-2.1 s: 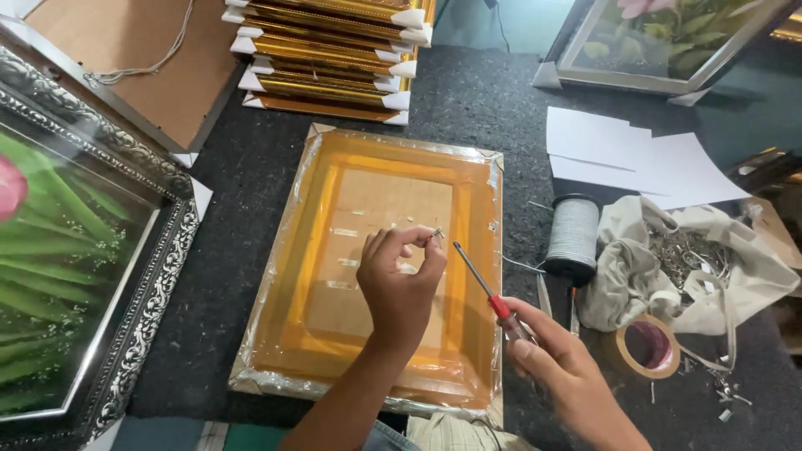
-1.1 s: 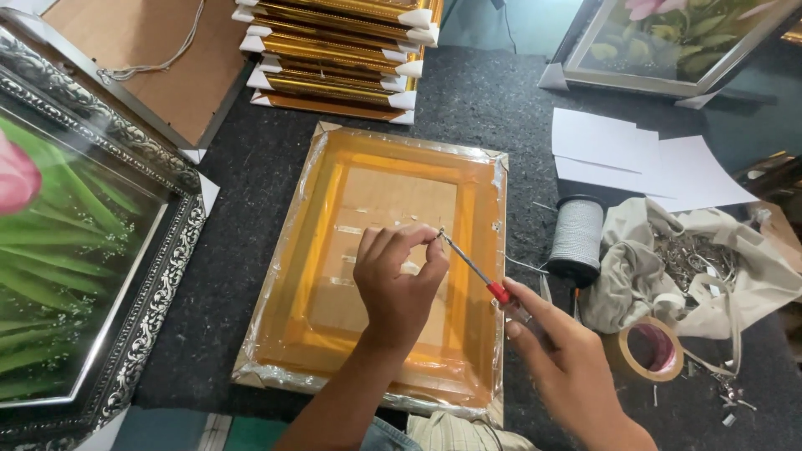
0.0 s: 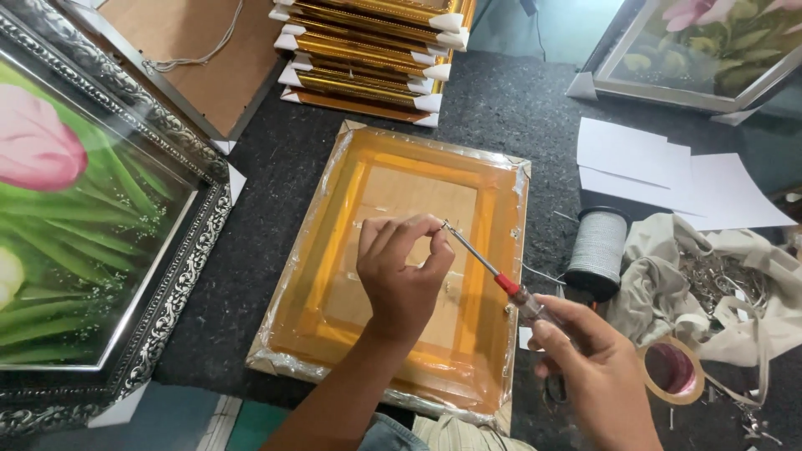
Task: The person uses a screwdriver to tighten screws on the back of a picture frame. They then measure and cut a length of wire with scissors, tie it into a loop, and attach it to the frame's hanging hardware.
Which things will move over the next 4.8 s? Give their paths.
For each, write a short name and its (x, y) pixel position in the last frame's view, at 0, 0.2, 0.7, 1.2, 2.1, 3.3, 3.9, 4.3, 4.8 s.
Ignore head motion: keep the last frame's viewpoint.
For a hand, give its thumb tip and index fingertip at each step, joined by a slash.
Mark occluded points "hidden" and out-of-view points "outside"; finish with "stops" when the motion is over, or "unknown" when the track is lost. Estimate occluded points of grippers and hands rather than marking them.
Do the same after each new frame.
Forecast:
red-collared screwdriver: (509, 286) (506, 291) (475, 306) (441, 342) (479, 343) (292, 289) (291, 296) (290, 295) (284, 261)
small metal hanger with screw: (445, 224) (445, 229) (423, 253) (391, 308) hidden (288, 257) (290, 260) stops
left hand: (436, 232)/(438, 228) (436, 239)/(440, 235) (415, 262)/(421, 258) (388, 315)/(391, 314) (282, 264)/(277, 271) (285, 261)/(290, 258) stops
right hand: (539, 325)/(533, 305) (562, 304)/(518, 321) (541, 314)/(480, 344) (477, 373)/(471, 354) (482, 335)/(476, 336) (291, 306)/(294, 281) (290, 313)/(291, 287) (287, 314)/(291, 288) (295, 273)/(290, 265)

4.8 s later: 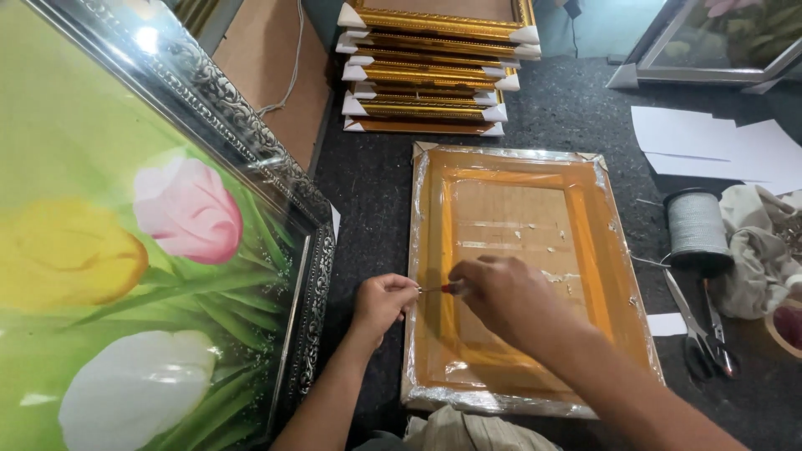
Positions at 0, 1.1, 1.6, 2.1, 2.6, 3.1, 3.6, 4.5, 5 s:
red-collared screwdriver: (450, 288) (439, 281) (427, 279) (431, 281) (438, 280) (437, 288) (437, 289) (432, 283) (428, 284)
right hand: (466, 298)/(457, 291) (428, 263)/(468, 271) (424, 275)/(449, 262) (440, 277)/(440, 281) (444, 266)/(431, 268) (441, 275)/(437, 290) (439, 279)/(436, 290) (459, 271)/(427, 269) (450, 275)/(427, 273)

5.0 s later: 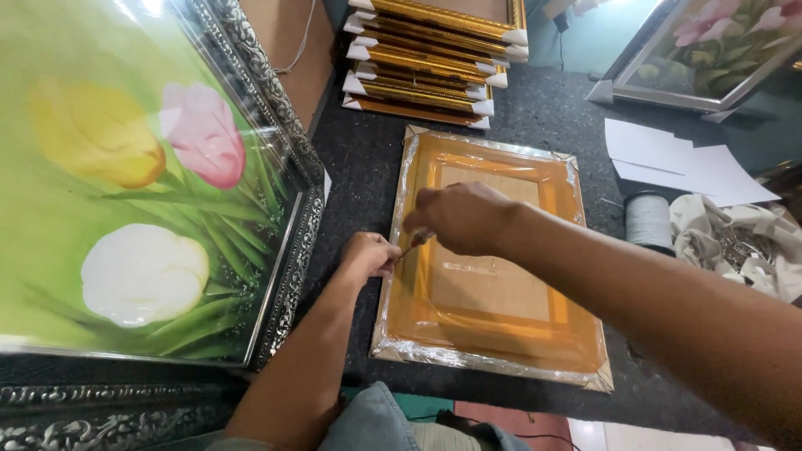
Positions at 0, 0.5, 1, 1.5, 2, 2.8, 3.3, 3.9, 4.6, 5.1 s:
right hand: (438, 232)/(417, 231) (440, 230)/(417, 219) (444, 231)/(412, 221) (450, 223)/(418, 213) (451, 222)/(432, 227) (428, 223)/(432, 244) (426, 239)/(432, 232) (432, 222)/(434, 223) (451, 230)/(427, 245) (441, 231)/(423, 247)

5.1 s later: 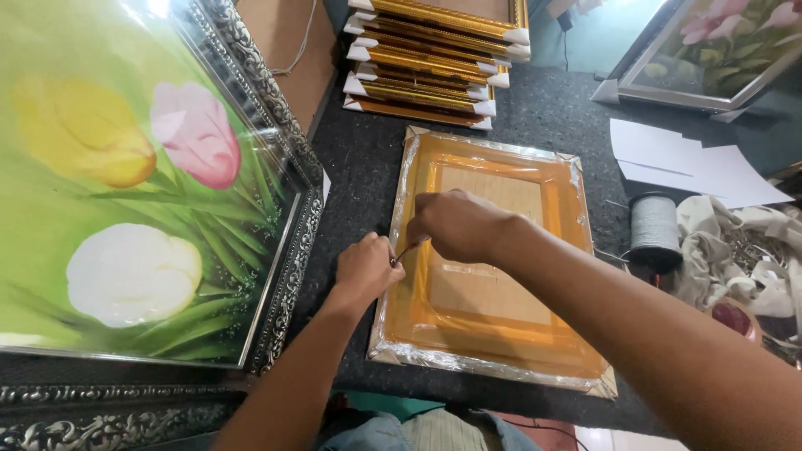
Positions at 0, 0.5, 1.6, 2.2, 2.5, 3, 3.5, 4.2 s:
red-collared screwdriver: (412, 243) (415, 245) (417, 244) (413, 240) (412, 239) (407, 240) (399, 251) (411, 265)
right hand: (438, 230)/(420, 247) (441, 232)/(420, 246) (420, 239)/(423, 242) (410, 234)/(411, 235) (409, 234)/(437, 224) (400, 228)/(420, 239) (397, 249)/(402, 255) (420, 277)/(412, 269)

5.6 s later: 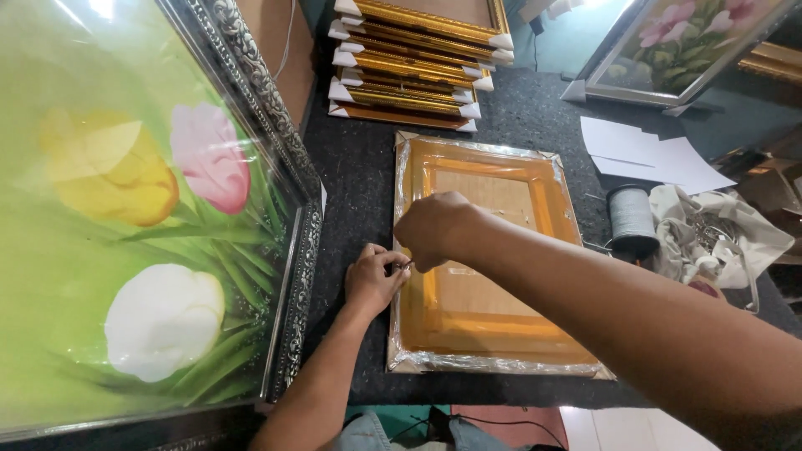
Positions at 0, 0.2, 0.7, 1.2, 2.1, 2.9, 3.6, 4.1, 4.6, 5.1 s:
red-collared screwdriver: (415, 259) (402, 260) (413, 250) (414, 248) (416, 250) (419, 251) (419, 252) (422, 243) (416, 241) (415, 243)
right hand: (424, 261)/(420, 250) (404, 243)/(408, 253) (415, 251)/(414, 243) (417, 246)/(419, 248) (430, 244)/(425, 245) (441, 241)/(431, 249) (424, 245)/(428, 255) (432, 222)/(428, 238) (413, 234)/(426, 225) (412, 244)/(421, 236)

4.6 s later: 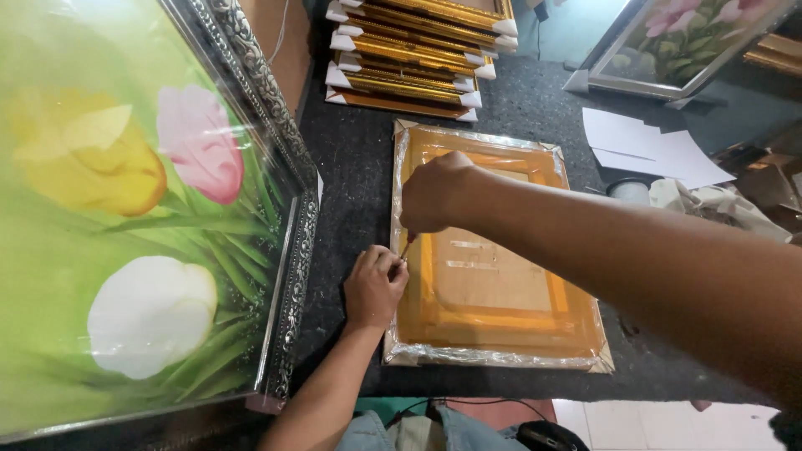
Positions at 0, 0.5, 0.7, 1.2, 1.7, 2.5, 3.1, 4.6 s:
red-collared screwdriver: (411, 236) (411, 238) (412, 236) (420, 238) (420, 241) (414, 243) (401, 244) (388, 235)
small metal hanger with screw: (401, 259) (399, 261) (402, 260) (402, 261) (402, 261) (400, 261) (399, 262) (400, 279)
left hand: (403, 267)/(398, 268) (399, 270)/(396, 269) (399, 269)/(395, 269) (404, 265)/(397, 266) (406, 265)/(398, 265) (401, 269)/(397, 269) (399, 269)/(396, 269) (406, 240)/(377, 206)
right hand: (408, 228)/(421, 219) (407, 239)/(417, 231) (403, 228)/(396, 217) (435, 231)/(427, 225) (414, 231)/(419, 236) (405, 222)/(418, 232) (397, 237)/(396, 244) (417, 201)/(403, 211)

